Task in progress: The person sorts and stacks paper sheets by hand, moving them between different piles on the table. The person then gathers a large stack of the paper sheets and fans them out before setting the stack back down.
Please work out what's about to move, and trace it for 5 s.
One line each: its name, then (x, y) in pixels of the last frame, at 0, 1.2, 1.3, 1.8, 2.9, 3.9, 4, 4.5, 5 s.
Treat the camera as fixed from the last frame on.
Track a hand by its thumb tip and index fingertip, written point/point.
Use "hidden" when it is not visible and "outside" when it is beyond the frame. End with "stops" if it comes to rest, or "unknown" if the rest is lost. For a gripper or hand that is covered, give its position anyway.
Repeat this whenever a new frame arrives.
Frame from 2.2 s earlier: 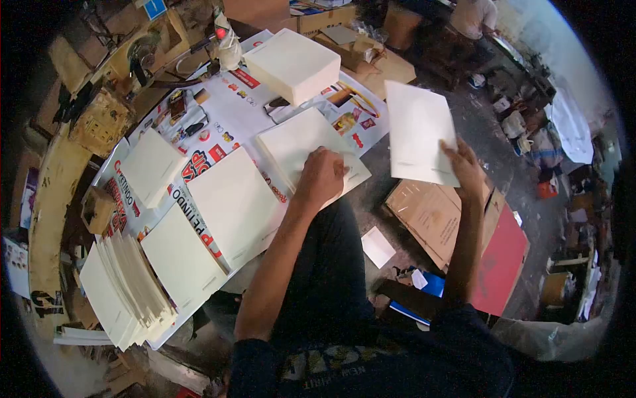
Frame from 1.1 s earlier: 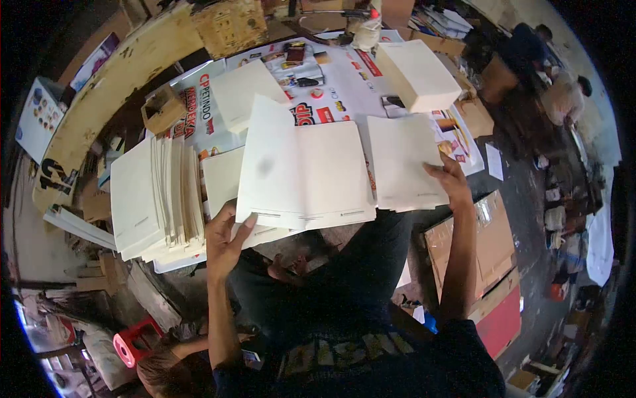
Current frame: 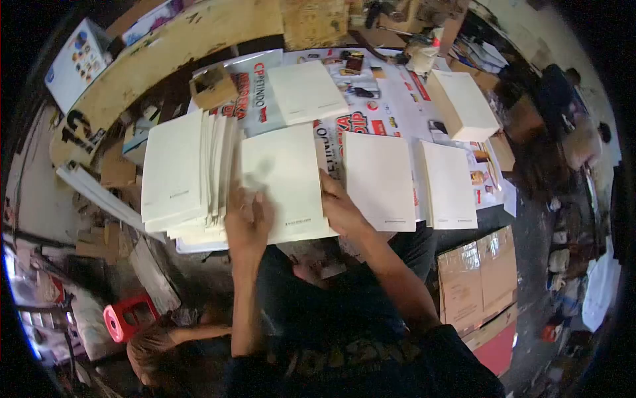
thin set of white paper sheets: (283, 184) (175, 166) stops
thin set of white paper sheets: hidden (468, 197) (472, 195) (382, 183) (360, 179) (531, 220) (528, 217) (458, 189) (439, 184)
left hand: (261, 198)/(240, 178) (407, 221)/(402, 208) (403, 221)/(398, 212) (304, 228)/(306, 202) (367, 209)/(350, 184) (473, 210)/(457, 207) (475, 205)/(461, 208) (421, 228)/(415, 205) (345, 227)/(336, 199)
right hand: (304, 190)/(302, 169) (490, 205)/(491, 200) (492, 207)/(489, 199) (426, 176)/(415, 172) (409, 207)/(391, 188) (539, 236)/(537, 231) (538, 232)/(535, 228) (478, 208)/(473, 201) (459, 193)/(454, 183)

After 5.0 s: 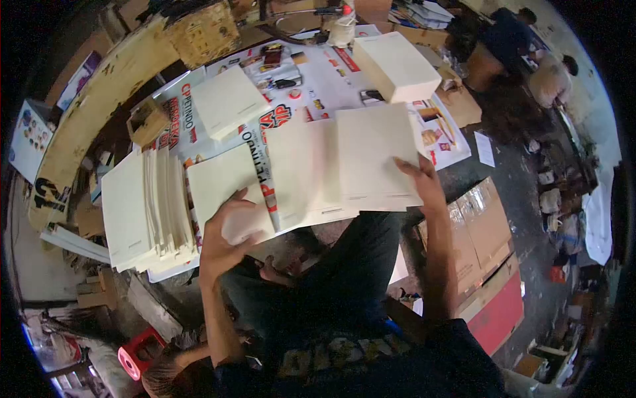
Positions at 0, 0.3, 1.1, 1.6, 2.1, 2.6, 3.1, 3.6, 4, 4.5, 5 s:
thin set of white paper sheets: (378, 156) (316, 173) (201, 201) (127, 202) (125, 208) stops
thin set of white paper sheets: hidden hidden hidden hidden (396, 152) (400, 151) (310, 174) (216, 199) (301, 180) (492, 171) (461, 152)
left hand: (267, 229)/(254, 203) (234, 240)/(233, 223) (170, 217)/(170, 204) (98, 217)/(96, 205) (335, 214)/(331, 195) (262, 201)/(260, 198) (212, 227)/(210, 222) (195, 217)/(176, 204) (288, 195)/(279, 175) (427, 191)/(418, 174) (408, 160)/(401, 160)
right hand: (399, 160)/(394, 150) (352, 152)/(347, 153) (230, 211)/(220, 179) (423, 158)/(437, 149) (431, 158)/(439, 151) (431, 154)/(433, 146) (337, 163)/(341, 156) (242, 198)/(233, 184) (348, 181)/(337, 172) (513, 184)/(512, 177) (484, 159)/(483, 148)

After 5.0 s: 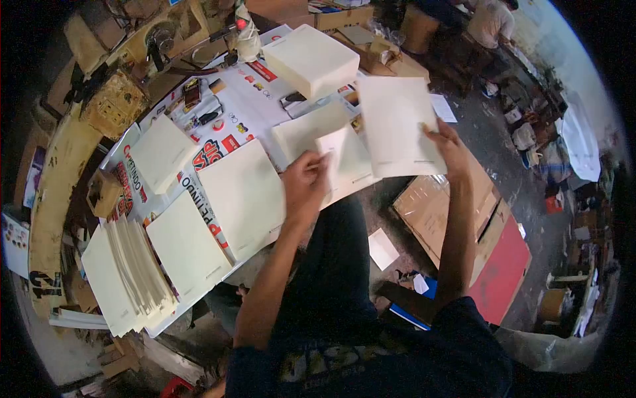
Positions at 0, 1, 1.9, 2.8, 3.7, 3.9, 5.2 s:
thin set of white paper sheets: (400, 125) (256, 195) (97, 269) (108, 282) stops
thin set of white paper sheets: hidden hidden hidden (328, 157) (197, 228) (174, 251) (445, 130)
left hand: (332, 158)/(327, 160) (198, 276)/(191, 267) (88, 305)/(79, 294) (268, 229)/(257, 221) (153, 283)/(157, 273) (162, 282)/(154, 271) (363, 176)/(353, 166)
right hand: (424, 126)/(421, 114) (274, 174)/(271, 171) (228, 215)/(219, 185) (365, 156)/(364, 141) (230, 223)/(238, 200) (203, 249)/(194, 232) (465, 145)/(461, 137)

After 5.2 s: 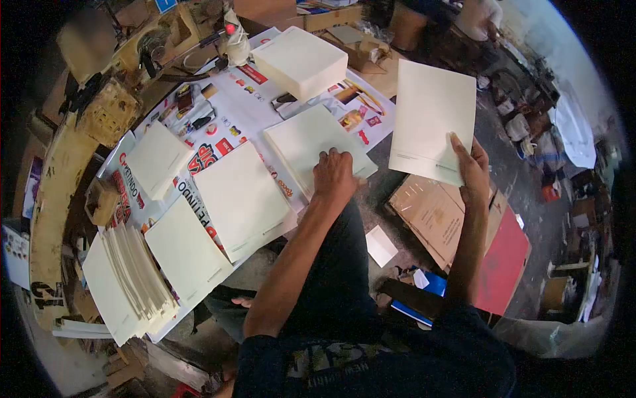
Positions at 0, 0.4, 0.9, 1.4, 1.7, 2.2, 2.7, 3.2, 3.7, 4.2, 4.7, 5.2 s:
thin set of white paper sheets: (433, 121) (408, 106) (331, 157) (311, 164) (252, 191) (201, 230) (110, 285) (109, 291) stops
thin set of white paper sheets: hidden hidden hidden hidden hidden hidden hidden (317, 152) (336, 157) (244, 203) (179, 257) (178, 268)
left hand: (356, 172)/(345, 163) (345, 167)/(334, 168) (286, 228)/(270, 206) (196, 246)/(196, 245) (211, 285)/(190, 261) (158, 301)/(152, 289) (93, 312)/(87, 300) (125, 270)/(109, 259) (229, 234)/(228, 235) (209, 286)/(194, 274) (163, 284)/(159, 275) (163, 282)/(148, 276)
right hand: (455, 136)/(451, 128) (430, 114)/(426, 105) (364, 142)/(358, 137) (332, 167)/(332, 160) (274, 179)/(278, 173) (208, 230)/(206, 212) (221, 230)/(207, 201) (354, 149)/(362, 138) (362, 154)/(359, 145) (272, 182)/(266, 180) (200, 252)/(189, 241) (191, 269)/(188, 258)

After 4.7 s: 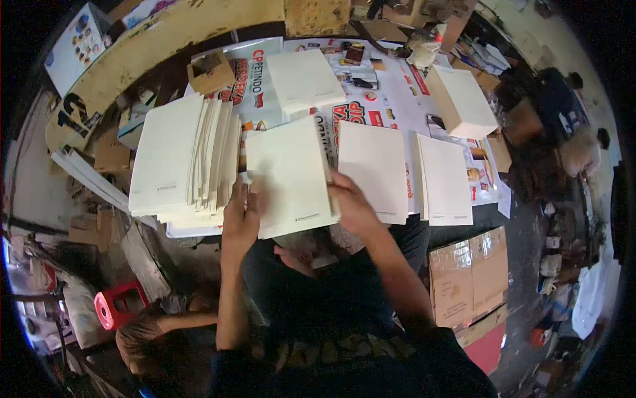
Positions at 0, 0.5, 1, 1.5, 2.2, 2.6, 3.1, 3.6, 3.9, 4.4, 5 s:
thin set of white paper sheets: (290, 177) (295, 186) (397, 164) (520, 236) (447, 184) (410, 170) (379, 171) (409, 145) (339, 168) (285, 192) (177, 145)
left hand: (253, 189)/(247, 178) (263, 188)/(244, 170) (365, 183)/(340, 151) (469, 218)/(469, 207) (393, 207)/(389, 193) (314, 229)/(309, 184) (266, 201)/(261, 209) (242, 201)/(250, 203) (215, 204)/(246, 189) (249, 194)/(229, 182) (157, 147)/(148, 138)
right hand: (318, 188)/(309, 170) (304, 196)/(296, 183) (404, 197)/(389, 176) (532, 248)/(535, 241) (476, 190)/(470, 186) (438, 185)/(438, 172) (404, 182)/(404, 167) (440, 166)/(439, 149) (363, 178)/(376, 156) (322, 204)/(322, 175) (316, 267)/(309, 264)

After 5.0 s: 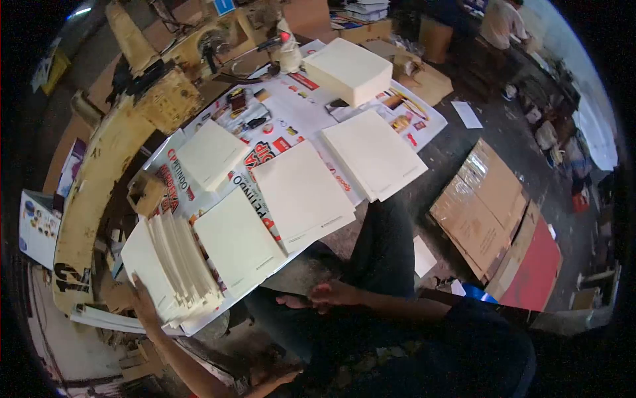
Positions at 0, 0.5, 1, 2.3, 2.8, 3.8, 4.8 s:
stack of white paper sheets: (374, 154) (374, 154) (374, 154) (374, 154) (374, 154) (371, 153) (291, 198)
left hand: (139, 275)/(131, 271) (141, 277)/(124, 271) (140, 276)/(127, 275) (137, 275)/(124, 272) (138, 274)/(127, 270) (241, 270)/(205, 259) (239, 260)/(212, 259)
right hand: (310, 298)/(306, 298) (379, 223)/(356, 235) (377, 180)/(374, 183) (333, 272)/(330, 265) (326, 272)/(322, 263) (402, 171)/(396, 171) (340, 260)/(336, 264)

